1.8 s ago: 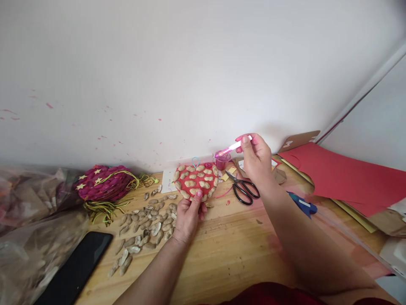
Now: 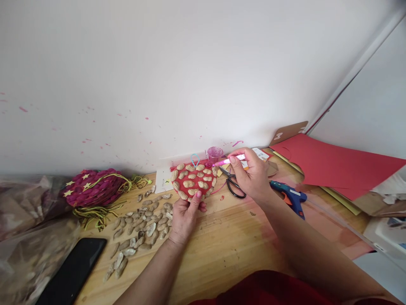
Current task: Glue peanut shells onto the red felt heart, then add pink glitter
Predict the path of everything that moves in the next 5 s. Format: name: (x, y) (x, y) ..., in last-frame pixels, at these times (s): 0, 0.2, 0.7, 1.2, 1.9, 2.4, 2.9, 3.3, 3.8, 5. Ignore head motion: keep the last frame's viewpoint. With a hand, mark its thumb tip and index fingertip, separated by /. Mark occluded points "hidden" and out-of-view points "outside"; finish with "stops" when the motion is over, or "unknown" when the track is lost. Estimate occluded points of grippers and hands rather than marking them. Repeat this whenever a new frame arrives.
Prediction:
white and pink brush: (228, 161) (228, 161) (224, 167) (223, 166) (222, 167) (223, 167) (221, 169) (220, 172) (221, 172) (222, 145)
right hand: (232, 157)/(231, 158) (232, 157)/(230, 158) (225, 165)/(223, 167) (224, 166)/(223, 167) (223, 167)/(222, 169) (224, 166)/(223, 168) (222, 168)/(221, 171) (219, 173)/(218, 175) (220, 173)/(219, 175) (218, 146)/(219, 148)

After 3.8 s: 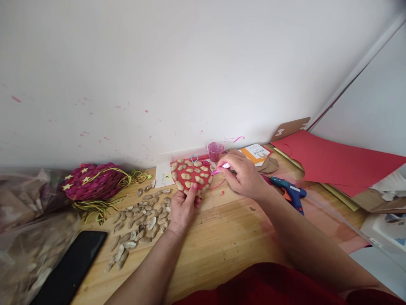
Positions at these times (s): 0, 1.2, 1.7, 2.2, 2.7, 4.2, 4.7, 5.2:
white and pink brush: (222, 168) (223, 141) (227, 141) (225, 141) (233, 141) (235, 160) stops
right hand: (220, 168)/(220, 170) (219, 142)/(219, 143) (224, 141)/(225, 142) (223, 141)/(224, 142) (236, 135)/(236, 137) (241, 151)/(238, 155) (239, 154)/(236, 157) (239, 155)/(236, 157)

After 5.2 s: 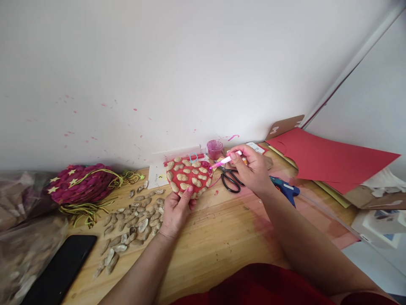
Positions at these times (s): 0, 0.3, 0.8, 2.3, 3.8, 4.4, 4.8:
white and pink brush: (226, 160) (229, 157) (231, 155) (231, 157) (233, 154) stops
left hand: (193, 187)/(192, 198) (189, 186)/(190, 195) (190, 188)/(187, 194) (187, 185)/(186, 192) (189, 187)/(188, 196) stops
right hand: (231, 154)/(228, 156) (237, 147)/(233, 152) (240, 144)/(236, 151) stops

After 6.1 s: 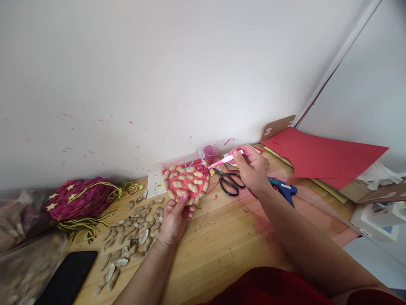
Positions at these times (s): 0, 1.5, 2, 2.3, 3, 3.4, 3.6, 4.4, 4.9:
white and pink brush: (226, 159) (221, 165) (218, 169) (219, 168) (219, 167) (222, 164) (219, 166) (221, 164) (219, 167)
left hand: (189, 195)/(188, 201) (186, 191)/(186, 199) (186, 191)/(186, 198) (185, 191)/(185, 198) (184, 190)/(184, 196) stops
right hand: (234, 150)/(231, 154) (227, 159)/(224, 160) (223, 162)/(220, 164) (224, 162)/(222, 163) (225, 160)/(222, 162) stops

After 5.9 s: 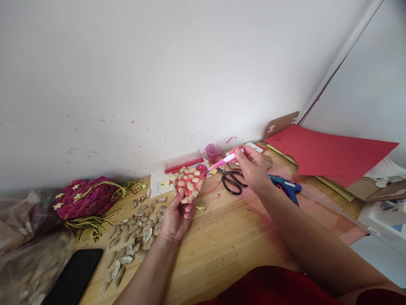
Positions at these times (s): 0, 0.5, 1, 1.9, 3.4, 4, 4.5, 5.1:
white and pink brush: (226, 159) (227, 159) (225, 159) (215, 171) (213, 176) (211, 178) (212, 176) (214, 174)
left hand: (186, 190)/(184, 195) (186, 190)/(184, 195) (187, 190)/(184, 195) (190, 190)/(188, 200) (197, 195)/(192, 200) (196, 195)/(192, 201) (192, 192)/(188, 201) (190, 191)/(187, 203)
right hand: (234, 149)/(231, 154) (234, 148)/(231, 154) (233, 150)/(230, 155) (219, 167)/(217, 169) (212, 176)/(210, 177) (211, 179)/(207, 179) (213, 175)/(211, 176) (215, 173)/(213, 173)

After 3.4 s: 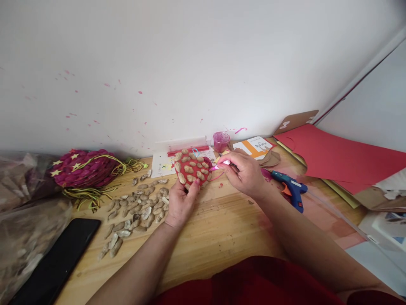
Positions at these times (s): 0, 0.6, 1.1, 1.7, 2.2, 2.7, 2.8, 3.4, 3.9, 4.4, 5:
red heart with peanut shells: (193, 169) (192, 169) (191, 169) (190, 168) (191, 167) (186, 162) (187, 163) stops
white and pink brush: (221, 164) (219, 166) (221, 164) (223, 162) (226, 157) (233, 131) (231, 130) (227, 132) (242, 133) (234, 155) (226, 163)
left hand: (201, 182)/(195, 186) (200, 181)/(195, 187) (197, 177)/(191, 186) (195, 176)/(190, 188) (195, 175)/(191, 186) (195, 175)/(192, 177) (198, 176)/(195, 179) (198, 176)/(193, 184) (198, 176)/(193, 180) (194, 175)/(191, 178) (197, 177)/(195, 183)
right hand: (221, 164)/(219, 165) (219, 166)/(215, 167) (222, 163)/(219, 164) (224, 161)/(222, 161) (229, 155)/(227, 155) (234, 127)/(232, 128) (227, 129)/(227, 131) (223, 131)/(224, 133) (247, 124)/(244, 129) (239, 149)/(238, 150) (227, 162)/(225, 162)

